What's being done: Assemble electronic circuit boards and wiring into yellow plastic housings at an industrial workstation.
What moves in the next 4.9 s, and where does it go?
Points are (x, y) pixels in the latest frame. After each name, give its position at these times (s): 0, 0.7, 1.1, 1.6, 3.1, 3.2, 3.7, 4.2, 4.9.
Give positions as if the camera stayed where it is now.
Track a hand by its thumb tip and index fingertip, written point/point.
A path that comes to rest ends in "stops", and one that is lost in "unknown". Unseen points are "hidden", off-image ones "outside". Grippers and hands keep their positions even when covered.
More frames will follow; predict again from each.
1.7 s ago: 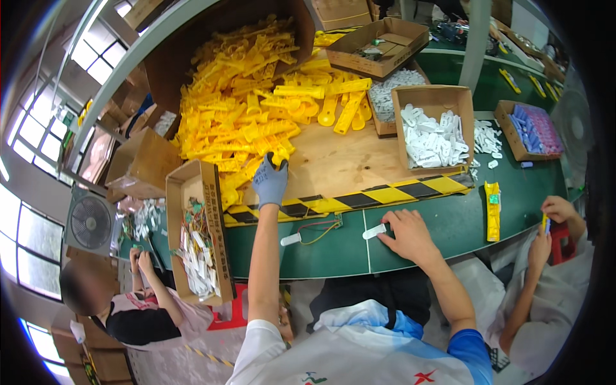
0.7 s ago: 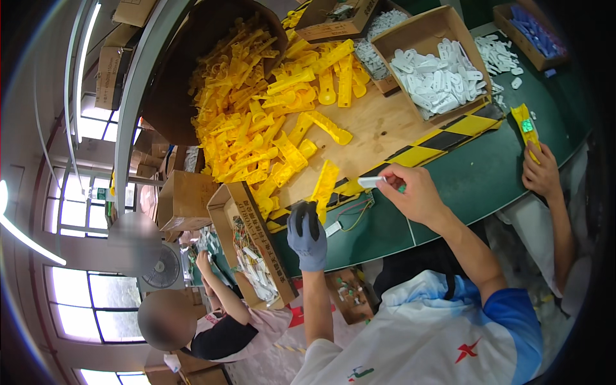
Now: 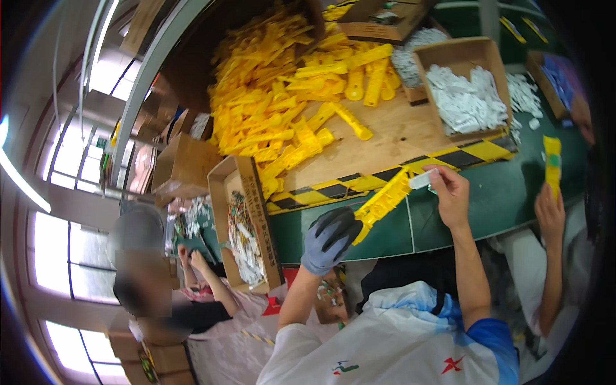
yellow plastic housing: (381, 205) (389, 204) (404, 200) (413, 219) (402, 193) (401, 197) (403, 197) (406, 203) (407, 205)
green circuit board with wires and white tab: (424, 180) (426, 180) (440, 172) (460, 241) (410, 196) (411, 198) (414, 201) (407, 193) (409, 194)
left hand: (352, 237)/(358, 225) (360, 261)/(375, 251) (370, 250)/(383, 248) (359, 221)/(367, 214) (406, 203)/(401, 193) (405, 204)/(401, 197) (405, 204)/(403, 197) (391, 202)/(405, 197) (395, 202)/(406, 199)
right hand: (431, 174)/(426, 172) (432, 176)/(432, 165) (445, 173)/(446, 163) (456, 206)/(424, 198) (409, 197)/(412, 202) (411, 194)/(413, 197) (421, 199)/(420, 198) (415, 192)/(414, 187) (417, 192)/(417, 188)

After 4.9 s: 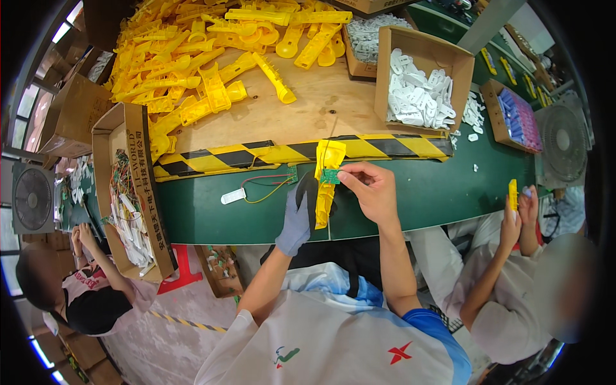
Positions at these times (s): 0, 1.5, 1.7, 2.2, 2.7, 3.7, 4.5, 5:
yellow plastic housing: (326, 187) (319, 189) (318, 190) (312, 188) (309, 190) (324, 188) (330, 187) (330, 189)
green circuit board with wires and white tab: (331, 176) (319, 176) (318, 177) (309, 173) (307, 176) (321, 174) (330, 176) (331, 177)
small white plastic piece: hidden hidden hidden hidden hidden (372, 152) (346, 192) (347, 190)
left hand: (313, 182)/(324, 179) (307, 182)/(315, 181) (305, 182)/(316, 182) (296, 178)/(312, 176) (307, 183)/(287, 157) (321, 180)/(312, 158) (329, 185)/(319, 158) (330, 187)/(322, 160)
right hand: (342, 175)/(342, 170) (331, 179)/(329, 168) (329, 178)/(327, 168) (324, 164)/(320, 162) (398, 78)/(402, 80) (381, 152)/(386, 148) (344, 169)/(349, 182) (342, 164)/(347, 177)

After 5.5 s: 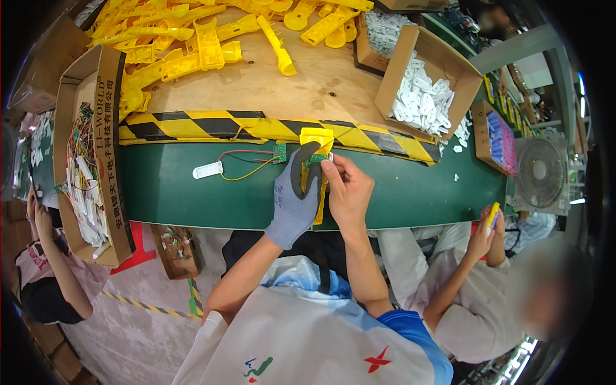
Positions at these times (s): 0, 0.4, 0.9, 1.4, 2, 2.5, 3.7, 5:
yellow plastic housing: (316, 174) (319, 171) (320, 172) (331, 177) (358, 203) (452, 188) (503, 213) (503, 213)
yellow plastic housing: (277, 46) (277, 46) (277, 46) (277, 46) (277, 46) (277, 46) (288, 97) (302, 155)
green circuit board with wires and white tab: (317, 160) (321, 163) (319, 164) (319, 164) (336, 166) (447, 180) (460, 177) (460, 177)
green circuit board with wires and white tab: (242, 164) (242, 164) (242, 164) (242, 164) (242, 164) (242, 164) (363, 179) (321, 212)
small white plastic piece: (330, 158) (329, 165) (325, 164) (325, 164) (341, 166) (453, 181) (464, 179) (464, 179)
left hand: (319, 171)/(313, 147) (317, 172)/(315, 154) (317, 173)/(316, 157) (315, 171)/(314, 156) (331, 172)/(335, 153) (242, 177)/(231, 143) (265, 118)/(266, 95) (222, 117)/(277, 106)
right hand: (323, 162)/(329, 158) (319, 178)/(320, 158) (323, 175)/(325, 155) (327, 175)/(326, 156) (336, 190)/(350, 162) (443, 186)/(455, 182) (385, 182)/(386, 181) (335, 185)/(326, 166)

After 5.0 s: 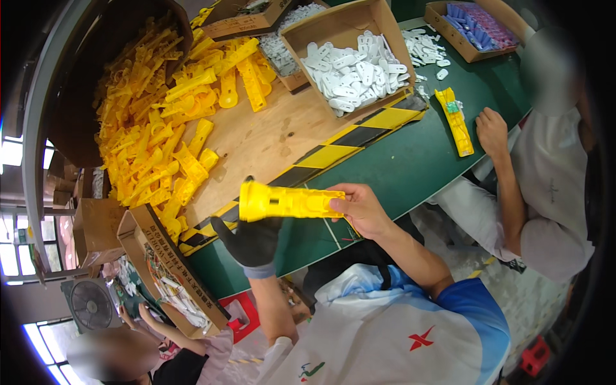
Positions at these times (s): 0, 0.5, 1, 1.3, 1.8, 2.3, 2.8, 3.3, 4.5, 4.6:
yellow plastic housing: (292, 203) (240, 181) (293, 193) (298, 197) (299, 196) (296, 195) (301, 202) (308, 203) (312, 211) (314, 211)
green circuit board with wires and white tab: (348, 227) (348, 217) (318, 195) (313, 204) (314, 200) (325, 193) (308, 188) (313, 187) (307, 197) (309, 196)
left hand: (219, 219)/(249, 186) (243, 188)/(236, 174) (303, 208)/(281, 182) (308, 210)/(303, 200) (307, 209)/(302, 197) (317, 215)/(294, 194) (304, 216)/(287, 190) (305, 207)/(298, 189) (309, 200)/(296, 191) (309, 199)/(297, 191)
right hand: (327, 210)/(318, 196) (347, 233)/(335, 205) (324, 191)/(318, 191) (310, 198)/(314, 196) (327, 201)/(322, 194) (332, 192)/(330, 188) (314, 188)/(312, 181) (318, 186)/(315, 179) (317, 194)/(312, 176) (317, 193)/(311, 177)

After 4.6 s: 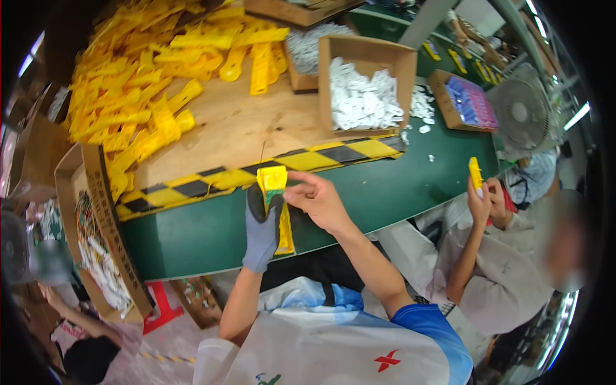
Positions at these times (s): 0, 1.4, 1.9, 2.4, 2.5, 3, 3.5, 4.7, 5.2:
yellow plastic housing: (278, 210) (275, 212) (269, 210) (265, 210) (266, 209) (266, 206) (265, 208) (313, 197) (437, 154)
green circuit board with wires and white tab: (273, 195) (287, 194) (283, 194) (283, 195) (284, 195) (283, 196) (280, 200) (300, 195) (436, 152)
small white plastic piece: hidden (306, 201) (293, 192) (294, 194) (294, 194) (291, 194) (289, 196) hidden hidden
left hand: (278, 197)/(266, 186) (287, 199)/(287, 180) (283, 200)/(281, 187) (287, 200)/(283, 189) (289, 202)/(283, 189) (289, 205)/(284, 191) (287, 205)/(283, 194) (285, 216)/(277, 196) (223, 247)/(218, 221)
right hand: (292, 192)/(289, 176) (301, 195)/(302, 204) (291, 203)/(291, 183) (295, 206)/(291, 183) (295, 206)/(291, 184) (295, 204)/(291, 187) (297, 206)/(292, 189) (301, 223)/(308, 184) (432, 158)/(444, 146)

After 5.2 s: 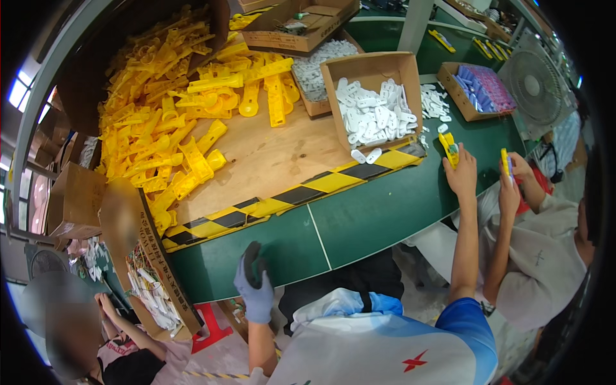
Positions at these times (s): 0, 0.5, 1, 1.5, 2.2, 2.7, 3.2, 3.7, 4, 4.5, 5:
yellow plastic housing: (450, 152) (453, 185) stops
shallow cardboard box with printed lettering: (149, 263) (149, 263) (149, 263) (154, 260) (225, 209) (336, 276) (312, 206) (313, 191) (244, 163) (111, 253) (129, 226)
bunch of wired circuit boards with white tabs: (152, 286) (152, 286) (152, 286) (160, 276) (211, 256) (307, 284) (301, 279) (293, 271) (284, 262) stops
left hand: (262, 269)/(255, 247) (243, 282)/(236, 267) (144, 284)/(116, 274) (134, 299)/(133, 298) (152, 219)/(147, 212) (284, 248)/(288, 240) (211, 266)/(211, 248) (199, 245)/(198, 229) (164, 280)/(139, 257) (159, 319)/(154, 324) (166, 301)/(150, 293)
right hand: (450, 156)/(459, 141) (366, 163)/(371, 154) (379, 157)/(380, 149) (260, 262)/(248, 250) (330, 220)/(317, 131) (464, 211)/(439, 203) (417, 207)/(418, 174) (437, 135)/(426, 131) (439, 105)/(426, 82) (328, 220)/(314, 191) (332, 198)/(325, 180)

